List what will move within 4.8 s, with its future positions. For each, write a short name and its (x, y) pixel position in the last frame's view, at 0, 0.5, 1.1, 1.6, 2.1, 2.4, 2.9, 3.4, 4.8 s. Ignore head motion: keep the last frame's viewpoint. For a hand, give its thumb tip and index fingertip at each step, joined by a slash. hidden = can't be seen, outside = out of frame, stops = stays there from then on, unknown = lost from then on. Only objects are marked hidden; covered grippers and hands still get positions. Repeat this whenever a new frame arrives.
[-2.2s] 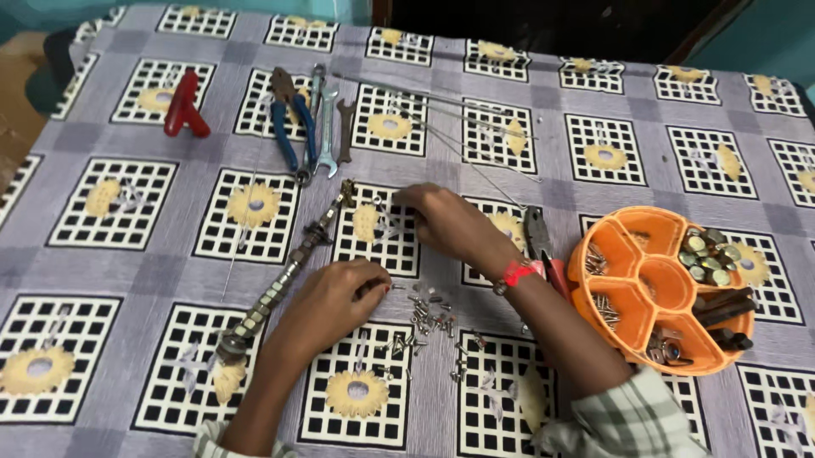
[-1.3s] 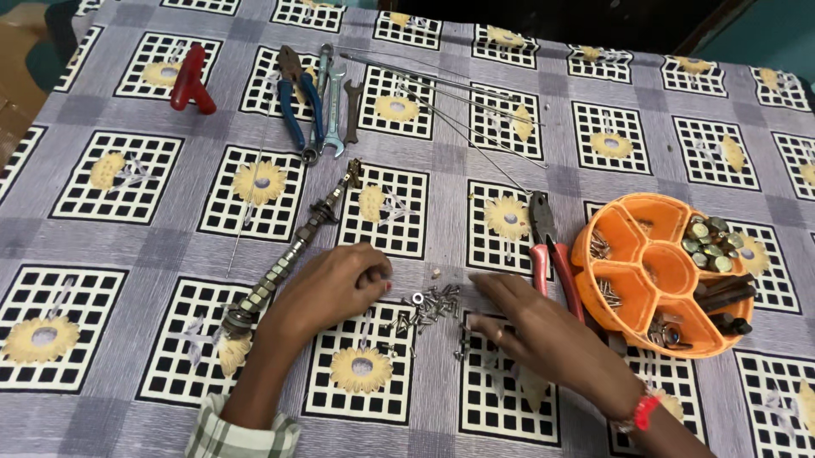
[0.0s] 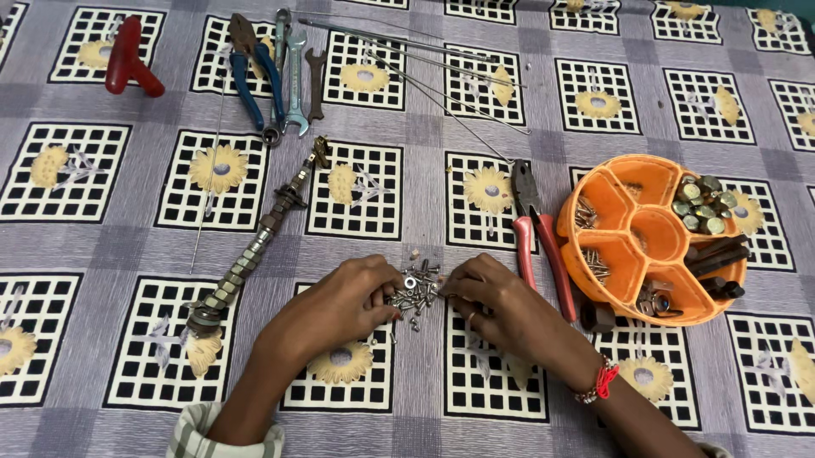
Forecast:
left hand: (399, 319)/(400, 294) (392, 300)/(395, 298) (382, 310)/(380, 304) (387, 305)/(386, 295) (372, 305)/(371, 298) (363, 288)/(365, 289) (381, 278)/(389, 267) (386, 269)/(390, 263) (394, 278)/(396, 271)
right hand: (463, 311)/(440, 292) (437, 309)/(436, 291) (533, 254)/(529, 250) (631, 191)/(638, 185) (452, 341)/(427, 315) (443, 328)/(417, 300) (511, 255)/(511, 244) (619, 205)/(630, 190) (441, 346)/(412, 315)

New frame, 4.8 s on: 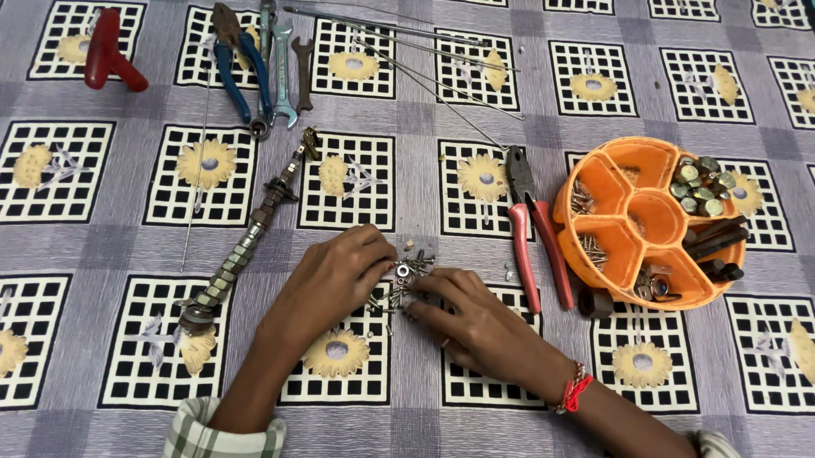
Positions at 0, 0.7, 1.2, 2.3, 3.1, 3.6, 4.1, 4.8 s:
left hand: (390, 269)/(391, 261) (387, 265)/(390, 254) (411, 277)/(426, 272) (390, 249)/(391, 245) (421, 276)/(425, 268) (396, 273)/(402, 259) (394, 255)/(392, 252) (403, 258)/(405, 248)
right hand: (438, 336)/(409, 305) (429, 333)/(403, 310) (457, 278)/(440, 265) (626, 182)/(629, 175) (458, 294)/(448, 290) (504, 256)/(496, 246) (525, 237)/(517, 232) (617, 188)/(624, 180)

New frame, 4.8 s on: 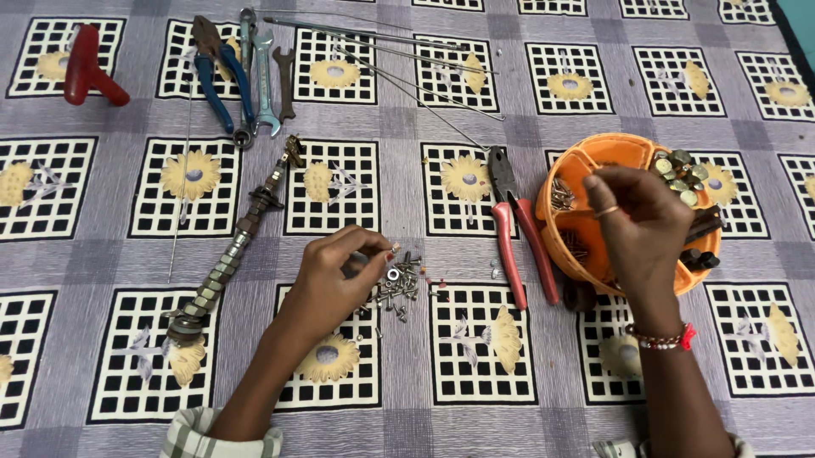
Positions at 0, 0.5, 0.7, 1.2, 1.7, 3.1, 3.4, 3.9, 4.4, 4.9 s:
silver washer: (392, 274) (392, 274) (392, 274) (392, 274) (392, 274) (392, 274) (392, 274) (392, 274) (395, 286) (397, 296)
left hand: (387, 260)/(389, 249) (424, 286)/(427, 279) (425, 284)/(426, 279) (392, 282)/(390, 275) (384, 280)/(387, 275) (388, 270)/(397, 258) (381, 265)/(397, 252) (388, 266)/(400, 246) (411, 301)/(417, 313) (399, 311)/(391, 293)
right hand: (590, 179)/(596, 171) (444, 301)/(435, 285) (448, 294)/(438, 283) (595, 178)/(588, 179) (594, 177)/(598, 167) (464, 260)/(452, 241) (595, 186)/(598, 170) (614, 170)/(613, 160) (448, 320)/(419, 291) (564, 207)/(565, 192)

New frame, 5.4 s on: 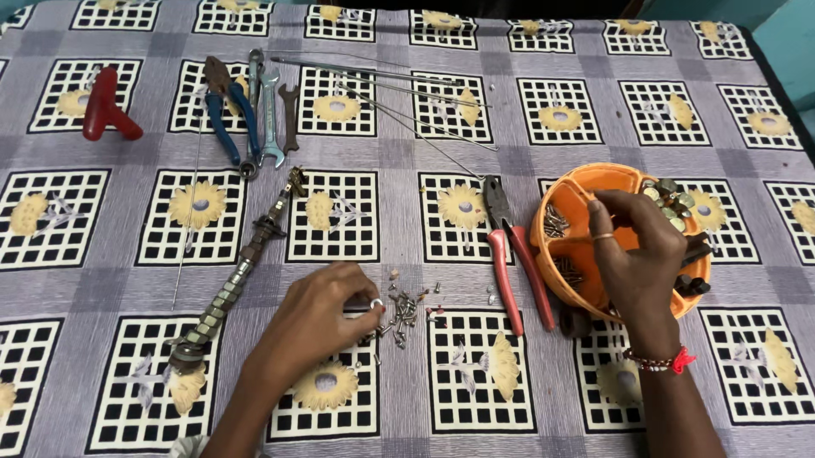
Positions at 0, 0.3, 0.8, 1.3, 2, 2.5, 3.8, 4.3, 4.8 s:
pile of small metal screws: (401, 312) (401, 312) (394, 333) (404, 334) (407, 327) stops
left hand: (380, 316)/(373, 300) (372, 307)/(369, 288) (389, 317)/(398, 295) (393, 313)/(400, 303) (413, 323)/(420, 313) (409, 315)/(423, 307) (421, 334)/(416, 325) (395, 320)/(392, 315) (377, 310)/(381, 302)
right hand: (591, 205)/(596, 194) (519, 249)/(519, 239) (458, 347)/(408, 324) (454, 327)/(434, 307) (472, 332)/(429, 304) (456, 326)/(438, 310) (490, 301)/(462, 280) (452, 332)/(427, 313) (449, 319)/(442, 303)

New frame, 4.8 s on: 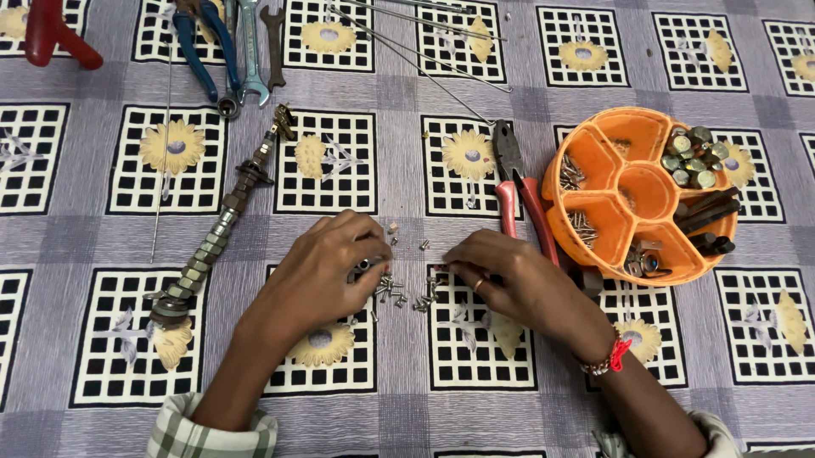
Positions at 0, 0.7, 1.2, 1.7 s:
left hand: (378, 265)/(382, 257) (408, 262)/(420, 248) (374, 250)/(394, 238) (376, 239)/(382, 229)
right hand: (456, 278)/(449, 261) (456, 279)/(439, 260) (447, 268)/(423, 249) (449, 362)/(404, 347)

